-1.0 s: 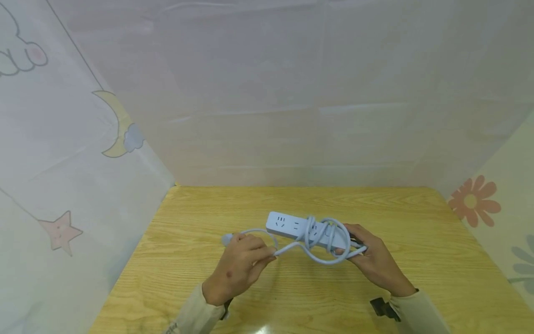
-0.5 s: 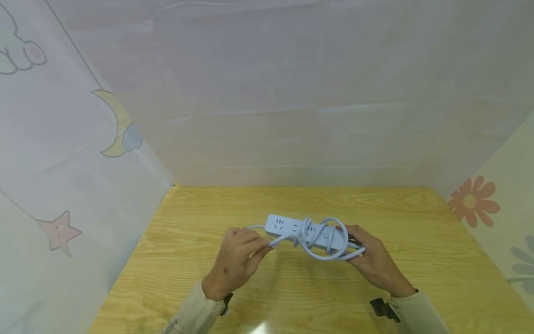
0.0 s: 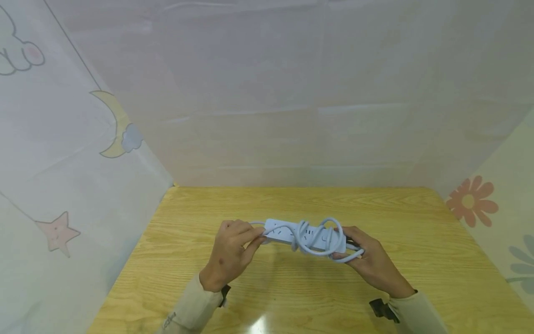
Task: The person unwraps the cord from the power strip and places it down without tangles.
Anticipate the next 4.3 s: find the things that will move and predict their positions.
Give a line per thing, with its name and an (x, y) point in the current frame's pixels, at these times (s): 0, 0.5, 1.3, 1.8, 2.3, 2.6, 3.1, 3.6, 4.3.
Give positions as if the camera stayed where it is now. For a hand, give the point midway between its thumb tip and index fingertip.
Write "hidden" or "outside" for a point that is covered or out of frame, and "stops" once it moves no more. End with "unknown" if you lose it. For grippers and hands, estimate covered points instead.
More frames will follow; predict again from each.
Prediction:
white power strip with cord: (305, 237) (304, 242) (302, 248) (301, 252) (299, 254) (299, 255) (301, 251) (306, 237) (311, 227)
left hand: (271, 239) (268, 233) (264, 229) (262, 228) (261, 229) (261, 230) (258, 231) (257, 235) (263, 252)
right hand: (339, 244) (339, 249) (337, 252) (337, 253) (336, 256) (337, 256) (340, 253) (346, 242) (350, 235)

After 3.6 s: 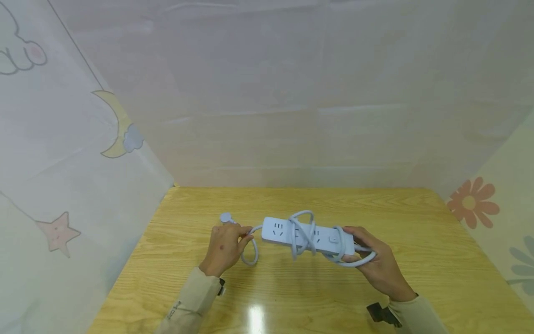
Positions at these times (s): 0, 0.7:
white power strip with cord: (307, 238) (312, 227)
left hand: (258, 235) (264, 253)

